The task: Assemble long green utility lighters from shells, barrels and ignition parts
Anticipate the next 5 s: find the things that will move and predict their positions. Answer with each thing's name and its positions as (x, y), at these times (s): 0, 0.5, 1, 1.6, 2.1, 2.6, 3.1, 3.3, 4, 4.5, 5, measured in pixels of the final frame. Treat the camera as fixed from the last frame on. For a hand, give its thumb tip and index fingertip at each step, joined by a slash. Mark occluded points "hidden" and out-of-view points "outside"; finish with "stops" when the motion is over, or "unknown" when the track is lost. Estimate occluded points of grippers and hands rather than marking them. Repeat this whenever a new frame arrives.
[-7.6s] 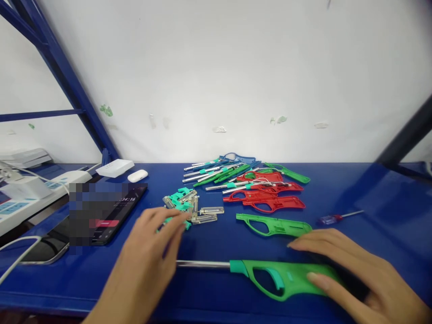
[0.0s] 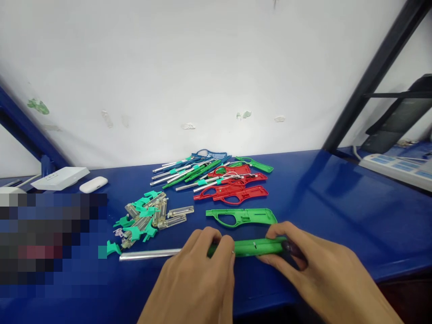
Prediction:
long green utility lighter: (219, 249) (220, 276) (219, 278) (219, 278) (217, 277) (220, 272) (221, 274) (219, 274) (218, 267) (217, 268) (212, 271)
small screwdriver with red and purple handle: (292, 248) (321, 254) (375, 265) (365, 246) (348, 230) (331, 222) (332, 221) (333, 221) (338, 225) (329, 228) (325, 229)
left hand: (216, 256)/(228, 264) (225, 266)/(240, 274) (267, 259)/(279, 269) (274, 250)/(285, 259) (274, 243)/(284, 256) (269, 240)/(280, 250) (268, 239)/(282, 248) (269, 241)/(284, 249) (274, 248)/(287, 259) (275, 251)/(287, 260) (275, 265)/(278, 252)

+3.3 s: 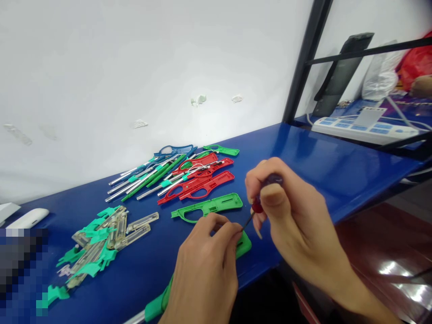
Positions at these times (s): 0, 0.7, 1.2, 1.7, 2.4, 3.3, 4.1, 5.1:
small screwdriver with red and purple handle: (257, 207) (260, 210) (257, 214) (253, 216) (248, 220) hidden hidden hidden
left hand: (230, 231)/(246, 233) (233, 237)/(247, 243) (235, 240)/(247, 244) (239, 252)/(242, 236) (236, 263)/(245, 237) (239, 255)/(244, 235) (239, 255)/(244, 238) (240, 256)/(246, 244)
right hand: (259, 179)/(253, 202) (266, 181)/(253, 205) (249, 186)/(249, 210) (240, 189)/(245, 213) (234, 216)/(220, 210) (229, 220)/(220, 212) (229, 233)/(211, 230) (224, 241)/(208, 233)

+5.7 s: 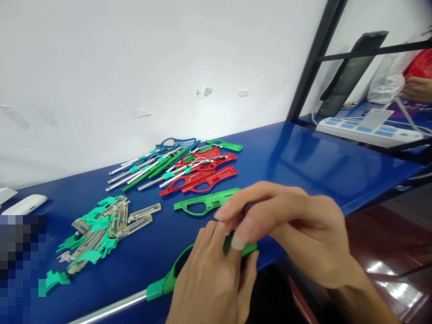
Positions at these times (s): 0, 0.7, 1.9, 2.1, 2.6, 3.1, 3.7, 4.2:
right hand: (249, 223)/(226, 245) (245, 218)/(233, 206) (243, 228)/(233, 212) (250, 214)/(244, 207) (240, 224)/(238, 219) (241, 222)/(239, 207) (251, 219)/(235, 210) (253, 219)/(229, 221)

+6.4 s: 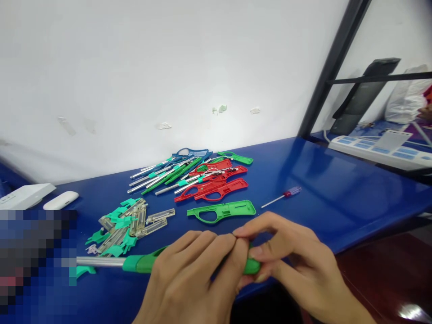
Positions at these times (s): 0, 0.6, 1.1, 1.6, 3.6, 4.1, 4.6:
long green utility lighter: (162, 263) (161, 263) (192, 227) (199, 232) hidden (233, 203) (322, 165)
left hand: (235, 257)/(247, 256) (229, 260)/(243, 237) (182, 230)/(202, 224) (181, 242)/(227, 221) unknown
right hand: (251, 261)/(252, 270) (244, 263)/(242, 246) (258, 236)/(257, 229) (243, 259)/(226, 230) unknown

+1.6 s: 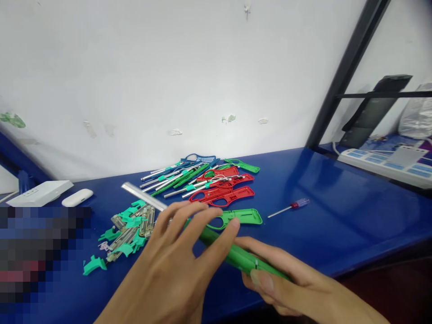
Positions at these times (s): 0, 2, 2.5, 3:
long green utility lighter: (208, 236) hidden (240, 210) (331, 177)

